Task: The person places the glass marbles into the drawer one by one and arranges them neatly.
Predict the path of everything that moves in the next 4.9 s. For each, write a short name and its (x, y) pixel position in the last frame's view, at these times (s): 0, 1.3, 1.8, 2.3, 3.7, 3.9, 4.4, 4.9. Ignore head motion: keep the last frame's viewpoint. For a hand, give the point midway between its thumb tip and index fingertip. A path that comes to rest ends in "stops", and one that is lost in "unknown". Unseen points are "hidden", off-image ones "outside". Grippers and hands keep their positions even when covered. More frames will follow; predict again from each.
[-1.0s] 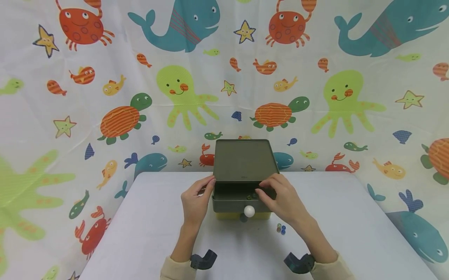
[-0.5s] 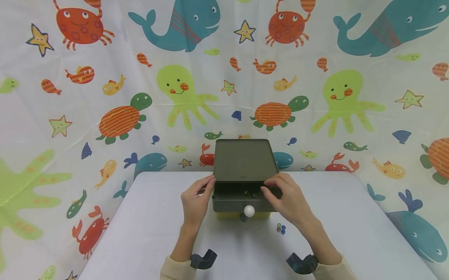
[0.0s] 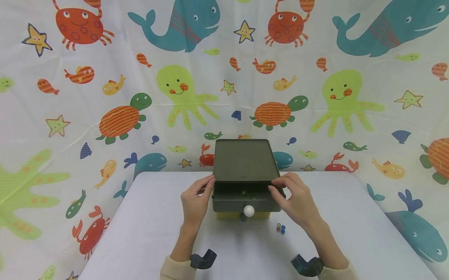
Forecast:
right hand: (268, 189) (285, 188) (288, 193) (287, 198) (288, 221) (287, 223) (285, 227) (282, 231)

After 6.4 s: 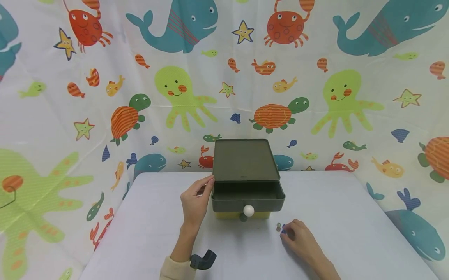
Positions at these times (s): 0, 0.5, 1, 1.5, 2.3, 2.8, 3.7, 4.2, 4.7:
dark blue glass marble: (283, 231) (284, 230) (286, 226) (288, 222) (293, 214) (295, 209) (298, 201) (294, 194) (283, 190)
right hand: (280, 235) (280, 233) (282, 229) (284, 226) (289, 217) (291, 211) (293, 205) (289, 198) (278, 194)

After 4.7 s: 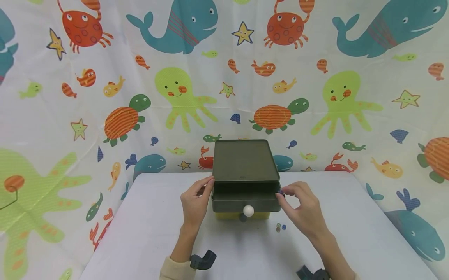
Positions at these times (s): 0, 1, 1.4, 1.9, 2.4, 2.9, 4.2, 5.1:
dark blue glass marble: (281, 192) (260, 188) (257, 187) hidden hidden hidden (253, 195) hidden
right hand: (276, 196) (255, 193) (252, 193) (252, 193) (258, 193) (263, 192) (283, 194) (291, 195)

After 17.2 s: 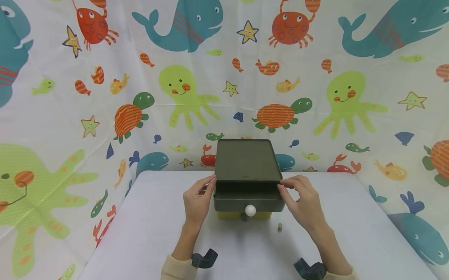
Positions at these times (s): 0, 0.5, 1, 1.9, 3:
right hand: (277, 188) (286, 188) (289, 192) (286, 204) (283, 217)

